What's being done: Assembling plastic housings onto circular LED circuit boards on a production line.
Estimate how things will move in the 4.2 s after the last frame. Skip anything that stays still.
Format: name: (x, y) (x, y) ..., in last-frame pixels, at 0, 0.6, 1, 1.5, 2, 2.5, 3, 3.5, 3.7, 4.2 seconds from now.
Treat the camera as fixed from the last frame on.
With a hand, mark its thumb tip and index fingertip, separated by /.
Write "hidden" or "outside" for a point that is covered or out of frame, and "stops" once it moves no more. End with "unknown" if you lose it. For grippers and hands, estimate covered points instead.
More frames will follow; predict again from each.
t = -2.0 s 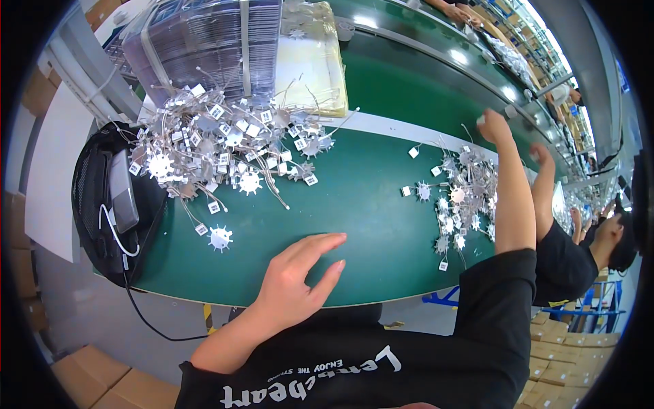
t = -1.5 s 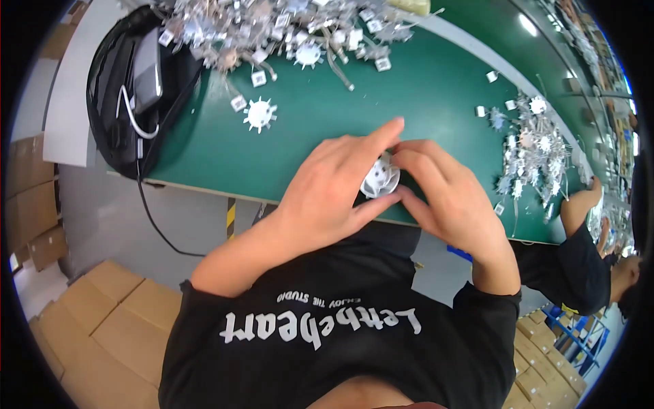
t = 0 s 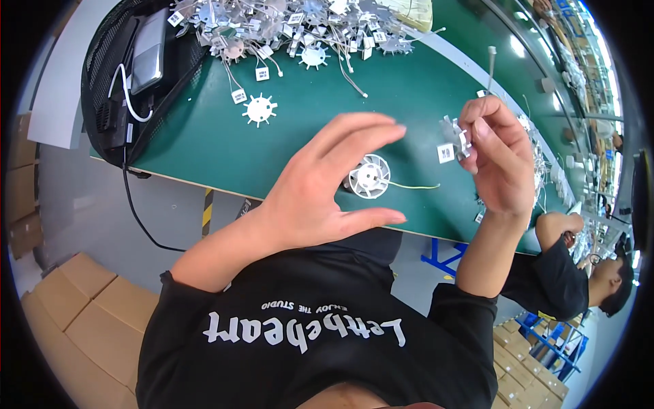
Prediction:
white round plastic housing: (368, 176) (368, 176) (373, 171) (371, 178) (373, 173) (404, 163) (521, 15) hidden hidden hidden
spoked LED board with wires: (456, 138) (415, 179) (384, 173) (374, 177) (375, 172) (404, 180) hidden hidden hidden hidden
white round plastic housing: hidden hidden hidden hidden hidden hidden (505, 35) (495, 28) (451, 58) (364, 177)
left hand: (394, 203)/(401, 140) (384, 206)/(388, 156) (375, 193)/(376, 145) (374, 196)/(371, 162) (370, 198)/(372, 155) (411, 190)/(395, 138) (400, 183)/(408, 141) (395, 185)/(404, 154) (397, 188)/(409, 145) (365, 198)/(382, 140)
right hand: (472, 119)/(462, 116) (395, 197)/(426, 177) (380, 200)/(394, 165) (377, 202)/(382, 175) (401, 195)/(401, 179) (409, 204)/(408, 137) (524, 19)/(514, 14) (496, 37)/(495, 23) (453, 68)/(460, 49) (388, 183)/(390, 176)

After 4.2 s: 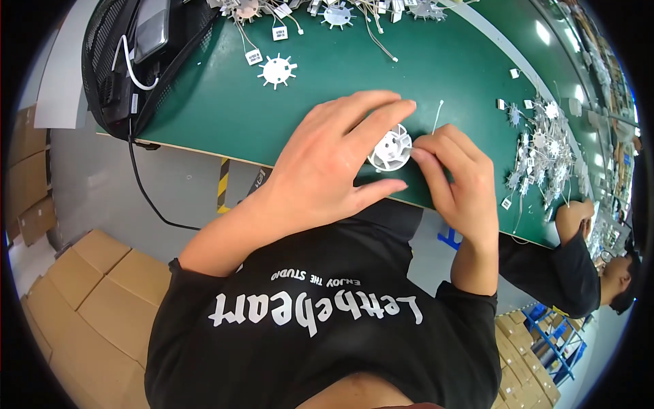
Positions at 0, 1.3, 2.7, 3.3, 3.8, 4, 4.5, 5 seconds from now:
white round plastic housing: (389, 148) (382, 153) (382, 154) (388, 148) (388, 148) (391, 144) (427, 126) outside
spoked LED board with wires: hidden outside (443, 147) (396, 147) (391, 150) (392, 145) (424, 146) hidden
left hand: (390, 171)/(412, 108) (394, 185)/(401, 129) (398, 181)/(407, 111) (390, 173)/(384, 132) (390, 175)/(383, 136) (393, 177)/(385, 134) (426, 166)/(418, 102) (418, 158)/(432, 108)

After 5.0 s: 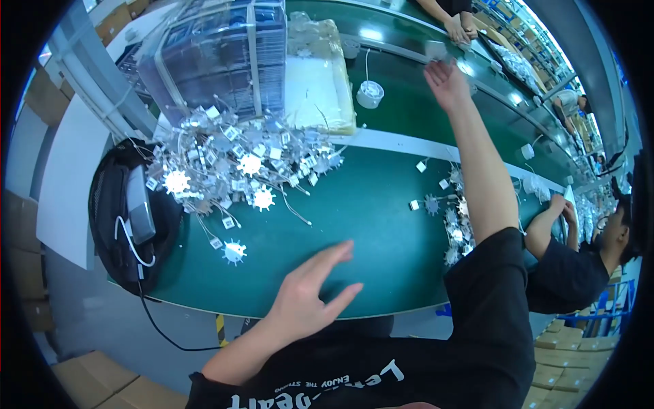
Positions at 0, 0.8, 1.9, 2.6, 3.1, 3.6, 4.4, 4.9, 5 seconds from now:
white round plastic housing: hidden (397, 160) (334, 284) (328, 284) (328, 284) (328, 284) (329, 279) stops
spoked LED board with wires: hidden hidden hidden (311, 271) (351, 302) (352, 275) (331, 276) stops
left hand: (353, 283)/(349, 244) (358, 285)/(346, 244) (338, 297)/(337, 267) (303, 302)/(294, 231) (336, 296)/(342, 276) (333, 293)/(327, 252) (332, 299)/(316, 270) (328, 297)/(314, 279) (327, 296)/(312, 277)
right hand: (446, 59)/(436, 59) (414, 169)/(399, 132) (278, 226)/(278, 204) (381, 254)/(376, 241) (369, 312)/(375, 261) (350, 299)/(355, 263) (337, 300)/(334, 276) (340, 300)/(338, 277) (346, 293)/(346, 268)

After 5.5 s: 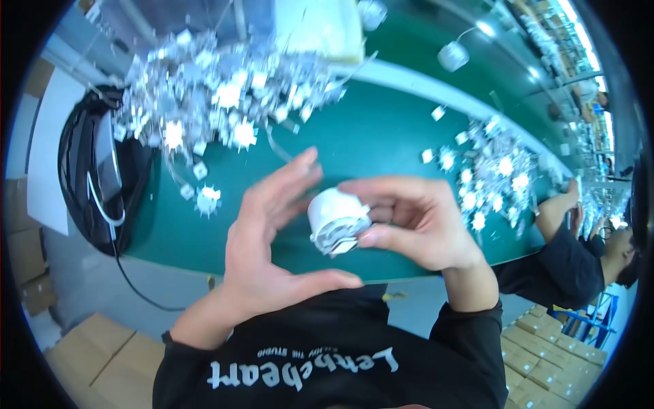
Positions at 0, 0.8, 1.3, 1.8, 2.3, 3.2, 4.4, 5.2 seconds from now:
white round plastic housing: (454, 55) (430, 46) (304, 232) (299, 265) (291, 246) (297, 239) (289, 236) (285, 244)
left hand: (351, 249)/(329, 202) (330, 238)/(335, 205) (334, 241)/(323, 174) (325, 268)/(321, 222) (321, 258)/(321, 239) (327, 255)/(323, 240) (320, 256)/(320, 239) (305, 249)/(308, 231)
right hand: (359, 236)/(345, 185) (417, 50)/(420, 33) (319, 238)/(329, 200) (331, 255)/(336, 255) (346, 223)/(348, 221) (156, 121)/(132, 112) (231, 8)/(229, 6) (345, 149)/(344, 131)

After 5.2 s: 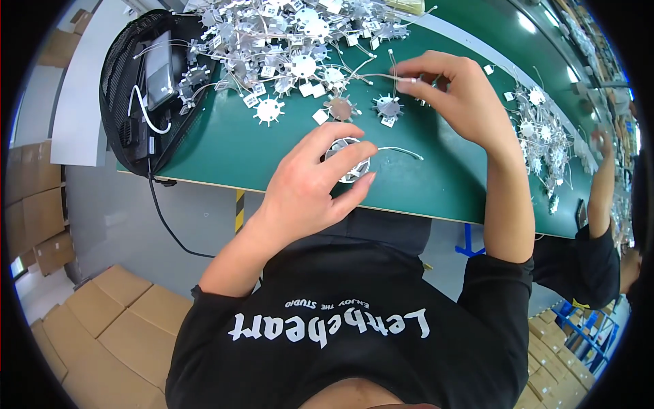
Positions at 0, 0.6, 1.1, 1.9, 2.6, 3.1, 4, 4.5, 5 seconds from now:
white round plastic housing: (347, 161) (392, 157) (394, 155) (398, 150) (396, 158) (393, 158) (390, 157) (416, 149) outside
spoked LED board with wires: hidden (459, 124) (433, 161) (425, 190) (405, 161) (398, 158) (390, 158) (417, 168) hidden
left hand: (362, 176)/(370, 154) (393, 174)/(407, 133) (429, 185)/(422, 134) (411, 223)/(400, 160) (392, 186)/(389, 145) (392, 185)/(384, 147) (389, 180)/(385, 141) (421, 181)/(410, 118) (411, 174)/(411, 131)
right hand: (408, 83)/(406, 69) (469, 72)/(464, 55) (466, 148)/(460, 133) (419, 228)/(437, 197) (404, 194)/(414, 148) (406, 184)/(409, 151) (414, 178)/(414, 157) (426, 179)/(418, 128) outside

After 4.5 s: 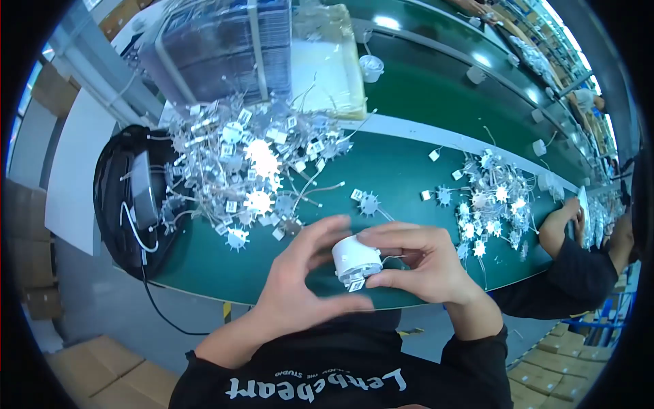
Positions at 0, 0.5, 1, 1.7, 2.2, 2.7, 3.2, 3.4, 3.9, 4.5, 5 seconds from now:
white round plastic housing: (357, 261) (416, 55) hidden hidden hidden hidden hidden hidden hidden hidden hidden
white round plastic housing: (476, 75) (476, 75) (452, 65) (341, 274) (338, 275) (338, 275) (338, 275) (338, 275) (338, 275) (351, 275) (352, 279)
spoked LED board with wires: (369, 204) (369, 204) (369, 204) (369, 204) (364, 195) (344, 217) (339, 301) (352, 309) (359, 291) (357, 265) (354, 274)
left hand: (366, 284)/(349, 235) (361, 275)/(356, 240) (366, 288)/(372, 264) (355, 288)/(353, 245) (356, 289)/(353, 246) (344, 295)/(319, 229) (322, 291)/(360, 279) (334, 305)/(360, 278) (351, 313)/(358, 252) (353, 294)/(346, 247) (353, 292)/(340, 268)
right hand: (369, 283)/(357, 242) (430, 53)/(417, 55) (448, 79)/(450, 58) (381, 277)/(374, 262) (374, 204)/(373, 183) (364, 242)/(357, 223) (372, 298)/(370, 288) (375, 301)/(375, 293) (362, 318)/(360, 291) (364, 286)/(361, 261) (360, 293)/(357, 269)

